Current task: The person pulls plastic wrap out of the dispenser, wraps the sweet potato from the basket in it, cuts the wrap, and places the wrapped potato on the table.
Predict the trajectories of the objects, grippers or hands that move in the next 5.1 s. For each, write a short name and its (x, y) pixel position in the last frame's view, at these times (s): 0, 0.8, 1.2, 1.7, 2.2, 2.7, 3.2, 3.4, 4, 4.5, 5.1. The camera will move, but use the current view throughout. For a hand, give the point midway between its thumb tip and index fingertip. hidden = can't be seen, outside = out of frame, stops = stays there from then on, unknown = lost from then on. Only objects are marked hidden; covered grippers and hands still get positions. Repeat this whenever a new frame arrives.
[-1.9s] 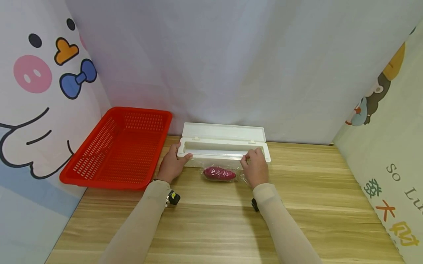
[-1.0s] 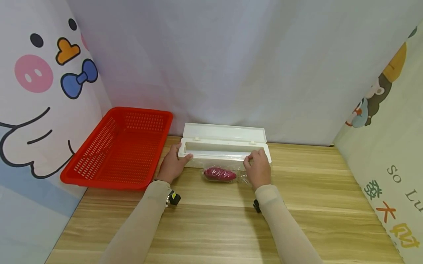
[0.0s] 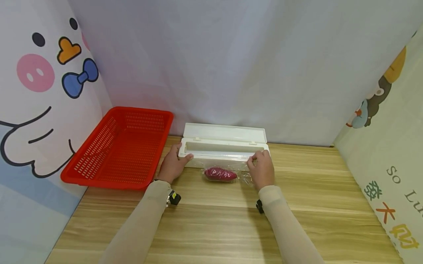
left hand: (185, 148) (185, 147) (185, 147) (185, 147) (185, 148) (187, 148) (197, 160) (198, 166) (203, 188) (206, 186) (216, 182)
right hand: (247, 158) (255, 159) (256, 159) (257, 159) (260, 160) (260, 159) (259, 157) (248, 160) (235, 170) (233, 180) (233, 180)

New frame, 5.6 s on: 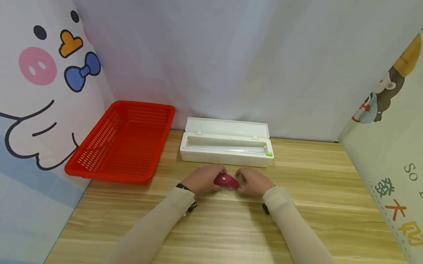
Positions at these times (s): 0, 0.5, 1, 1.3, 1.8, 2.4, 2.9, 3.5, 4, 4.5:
right hand: (233, 180) (230, 183) (238, 188) (236, 181) (233, 181) (235, 179) (234, 175) (231, 181) (231, 178) (231, 174)

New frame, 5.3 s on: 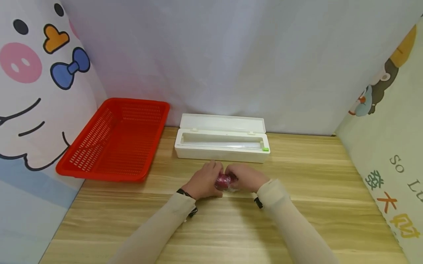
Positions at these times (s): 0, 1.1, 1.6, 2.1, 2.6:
left hand: (220, 182) (217, 173) stops
right hand: (225, 178) (223, 169) (223, 174) (222, 177) (224, 172)

